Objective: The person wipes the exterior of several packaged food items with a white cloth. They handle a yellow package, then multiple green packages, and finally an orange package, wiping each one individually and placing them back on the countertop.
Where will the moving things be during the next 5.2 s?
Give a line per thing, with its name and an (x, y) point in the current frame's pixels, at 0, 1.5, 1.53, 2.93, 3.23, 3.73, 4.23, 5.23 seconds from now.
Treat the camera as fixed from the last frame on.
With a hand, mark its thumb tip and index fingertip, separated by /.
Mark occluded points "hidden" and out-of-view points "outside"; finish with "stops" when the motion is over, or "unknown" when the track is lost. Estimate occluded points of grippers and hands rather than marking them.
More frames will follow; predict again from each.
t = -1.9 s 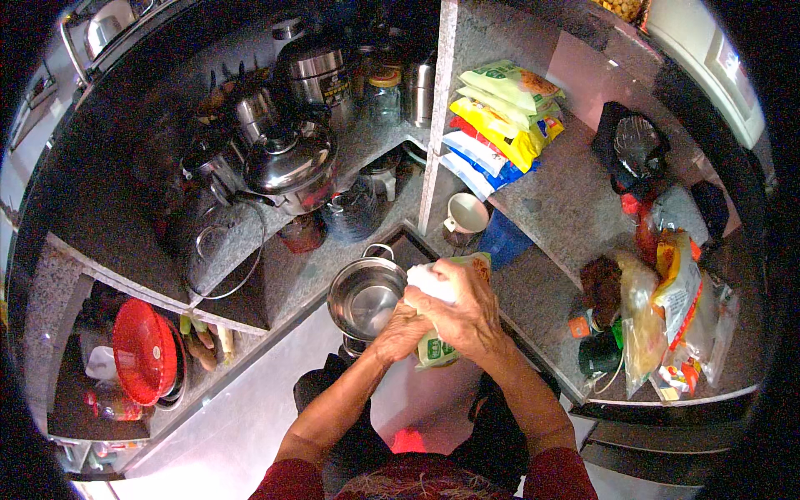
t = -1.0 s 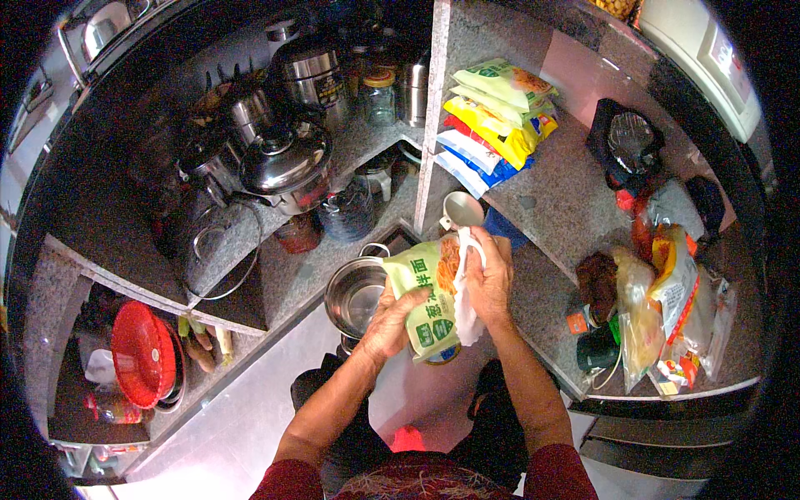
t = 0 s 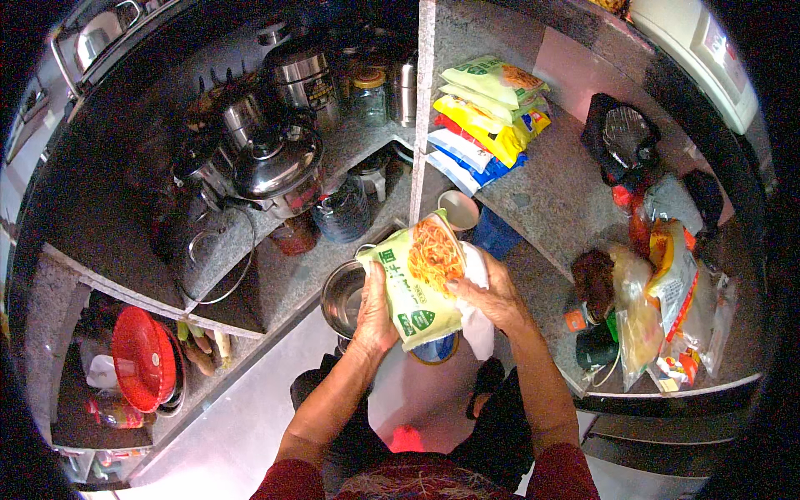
light green noodle packet: (419, 280) (388, 306) (389, 306) (364, 305) (375, 326) (382, 318) (408, 299) (394, 261)
white cloth: (476, 297) (375, 326) (375, 325) (374, 324) (405, 269) (415, 287) (437, 315) (429, 348)
left hand: (377, 263)/(400, 252) (379, 283)/(405, 280) (380, 284)/(408, 280) (374, 284)/(412, 272) (380, 284)/(406, 275) (378, 278)/(402, 271) (381, 272)/(411, 271) (390, 272)/(394, 261)
right hand: (449, 286)/(452, 251) (385, 349)/(368, 328) (387, 342)/(370, 320) (373, 350)/(361, 330) (403, 306)/(404, 281) (407, 291)/(413, 273) (445, 263)/(450, 260) (415, 321)/(414, 303)

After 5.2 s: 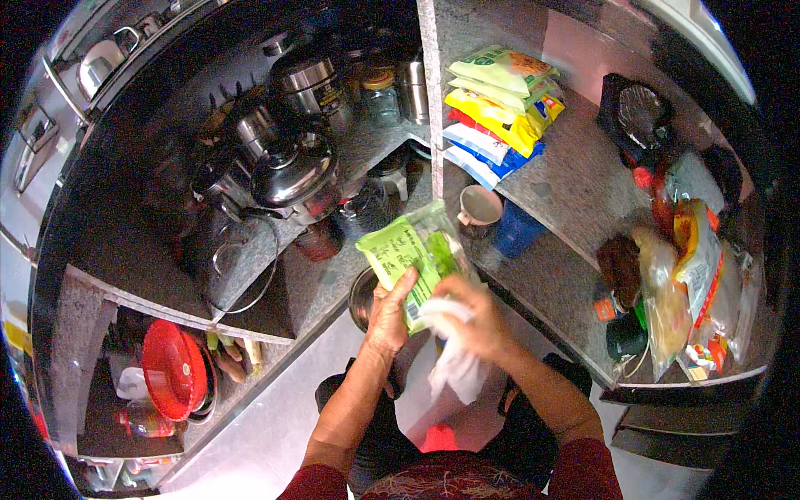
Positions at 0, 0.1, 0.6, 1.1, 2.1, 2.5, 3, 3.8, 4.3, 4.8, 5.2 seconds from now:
light green noodle packet: (416, 260) (425, 267) (418, 276) (434, 276) (422, 263) (416, 253) (431, 255) (450, 305) (410, 260) (429, 274) (442, 293)
white cloth: (455, 346) (477, 304) (446, 264) (495, 279) (450, 252) (425, 280) (427, 288) (445, 258) (451, 262) (501, 278) (484, 312)
left hand: (413, 271)/(417, 260) (426, 280)/(430, 268) (422, 277)/(428, 268) (422, 282)/(432, 270) (418, 267)/(444, 256) (392, 264)/(425, 256) (400, 270)/(434, 264) (464, 312)/(463, 288) (407, 265)/(421, 254) (392, 262)/(426, 259) (410, 269)/(437, 269)
right hand: (440, 319)/(438, 301) (481, 263)/(486, 244) (444, 296)/(448, 254) (500, 246)/(499, 231) (460, 280)/(465, 243) (444, 303)/(437, 282) (443, 303)/(430, 283) (459, 279)/(451, 257) (462, 302)/(447, 280) (505, 282)/(499, 254) (480, 302)/(472, 286)

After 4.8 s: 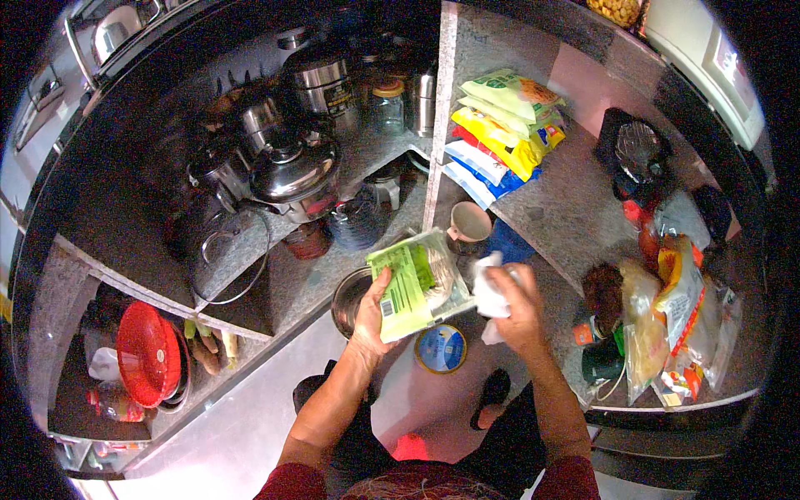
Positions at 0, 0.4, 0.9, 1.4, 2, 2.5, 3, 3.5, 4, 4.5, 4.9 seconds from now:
light green noodle packet: (419, 284) (431, 304) (436, 307) (438, 301) (439, 297) (436, 329) (407, 287) (412, 281) (424, 268) (543, 88) (506, 78)
white cloth: (490, 294) (471, 326) (490, 317) (513, 275) (412, 332) (445, 290) (417, 345) (481, 323) (486, 320) (567, 143) (523, 105)
left hand: (384, 268)/(417, 269) (401, 277)/(426, 280) (435, 318)/(437, 295) (428, 293)/(432, 285) (394, 276)/(423, 287) (413, 284)/(429, 293) (367, 264)/(396, 265) (383, 263)/(399, 261) (367, 295)/(401, 257) (372, 276)/(407, 254) unknown
right hand: (493, 298)/(490, 271) (467, 315)/(461, 299) (477, 300)/(475, 281) (541, 255)/(559, 233) (417, 355)/(408, 339) (455, 293)/(451, 267) (428, 349)/(427, 333) (468, 319)/(467, 306) (486, 307)/(480, 297) (575, 125)/(580, 120) (536, 82)/(544, 82)

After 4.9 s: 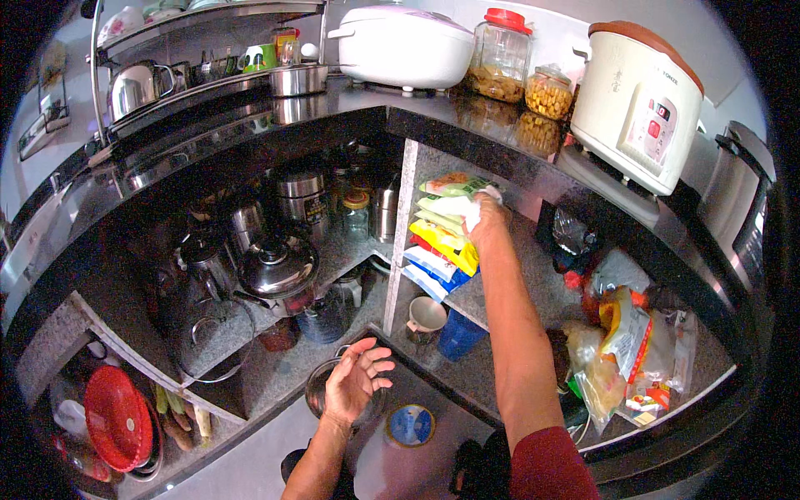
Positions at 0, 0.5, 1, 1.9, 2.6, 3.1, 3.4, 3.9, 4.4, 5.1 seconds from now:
white cloth: (468, 210) (466, 229) (471, 228) (621, 341) (614, 365) (598, 414) (576, 439) (561, 393) (486, 355) (442, 398)
orange and white food bag: (625, 331) (625, 331) (625, 331) (622, 322) (621, 329) (597, 360) (577, 380) (507, 377) (458, 383) (464, 429)
right hand: (478, 189)/(485, 187) (464, 206)/(471, 202) (467, 236)/(481, 226) (618, 349)/(626, 341) (616, 372)/(627, 359) (607, 412)/(614, 400) (584, 432)/(589, 420) (552, 400)/(580, 371) (491, 364)/(497, 340) (447, 397)/(442, 382)

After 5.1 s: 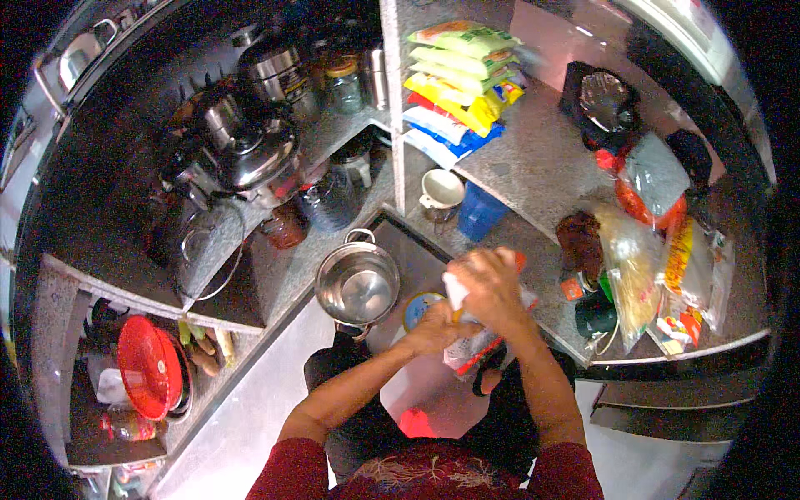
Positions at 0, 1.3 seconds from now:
white cloth: (455, 289) (422, 330)
orange and white food bag: (481, 327) (450, 353)
left hand: (474, 330)/(473, 310) (443, 371)/(440, 351)
right hand: (461, 288)/(454, 269) (437, 348)/(430, 335)

